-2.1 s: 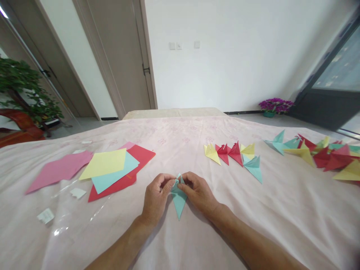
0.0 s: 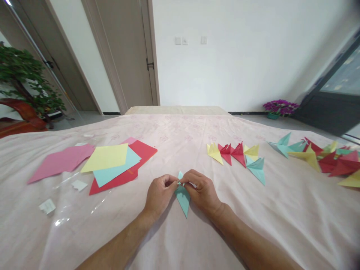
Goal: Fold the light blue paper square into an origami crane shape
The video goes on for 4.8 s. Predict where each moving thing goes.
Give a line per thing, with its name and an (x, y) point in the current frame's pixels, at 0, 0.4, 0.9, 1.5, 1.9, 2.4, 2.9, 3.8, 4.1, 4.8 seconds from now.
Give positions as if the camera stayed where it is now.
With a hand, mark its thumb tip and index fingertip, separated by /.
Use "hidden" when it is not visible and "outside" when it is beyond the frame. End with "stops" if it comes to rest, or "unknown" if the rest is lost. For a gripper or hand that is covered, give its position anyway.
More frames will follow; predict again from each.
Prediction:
light blue origami crane: (183, 197) (185, 195) (186, 196) (187, 196) (187, 196) (183, 198) (182, 200) (181, 199) (181, 199) (176, 202)
left hand: (180, 180)/(181, 183) (180, 180)/(182, 180) (183, 184)/(182, 184) stops
right hand: (187, 184)/(180, 186) (184, 178)/(184, 183) (186, 181)/(183, 176) (190, 177)/(187, 170) (189, 175)/(185, 175) (188, 179)/(185, 183) (185, 182)/(182, 182) (184, 179)/(183, 182) (183, 181)/(184, 182) (182, 191)/(184, 194)

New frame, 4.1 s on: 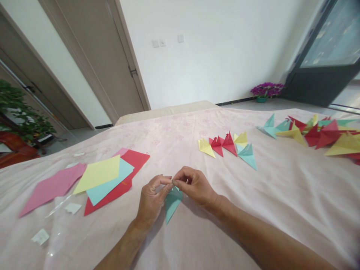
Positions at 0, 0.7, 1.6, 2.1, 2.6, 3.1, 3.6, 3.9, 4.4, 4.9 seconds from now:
left hand: (174, 183)/(175, 185) (170, 181)/(171, 184) (164, 181)/(165, 177) (167, 186)/(163, 181) (163, 188)/(164, 191) (163, 183)/(164, 192) (164, 183)/(165, 191) (165, 182)/(167, 190) (165, 186)/(170, 186) (166, 186)/(170, 185)
right hand: (174, 183)/(175, 184) (175, 193)/(177, 195) (176, 193)/(177, 195) (176, 190)/(175, 189) (170, 189)/(170, 189) (170, 188)/(170, 190) (171, 188)/(170, 190) (171, 187)/(170, 188) stops

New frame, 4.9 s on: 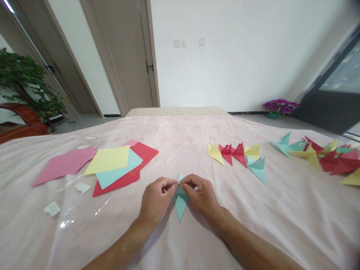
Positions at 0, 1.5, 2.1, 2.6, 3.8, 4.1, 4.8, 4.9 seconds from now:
left hand: (177, 183)/(180, 183) (177, 181)/(178, 183) (177, 185)/(179, 183) (181, 188)/(181, 191) (181, 196)/(182, 188) (186, 209)/(183, 179) (182, 223)/(181, 174) (182, 223)/(181, 173)
right hand: (182, 184)/(180, 186) (184, 184)/(181, 183) (184, 186)/(181, 180) (185, 184)/(181, 175) (192, 192)/(186, 175) (191, 198)/(183, 177) (186, 207)/(183, 176) (187, 205)/(185, 174)

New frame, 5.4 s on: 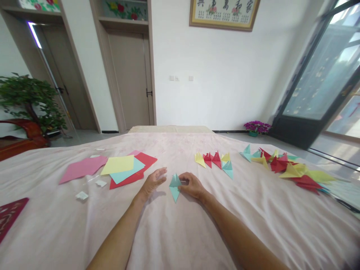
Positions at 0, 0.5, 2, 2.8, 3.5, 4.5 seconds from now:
left hand: (167, 176)/(167, 167) (168, 178)/(168, 177) (172, 179)/(172, 179) (175, 176)/(174, 182) (174, 176)/(174, 180) (170, 179)/(174, 177)
right hand: (180, 186)/(178, 181) (179, 186)/(177, 182) (175, 179)/(176, 178) (175, 180)/(174, 182) (176, 179)/(174, 179) (176, 176)/(177, 179)

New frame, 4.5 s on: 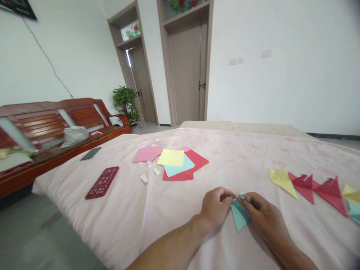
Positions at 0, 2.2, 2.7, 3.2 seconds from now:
smartphone in red case: (102, 182) hidden (206, 205) (210, 209)
right hand: (240, 197)/(240, 200) (257, 192)/(249, 188) stops

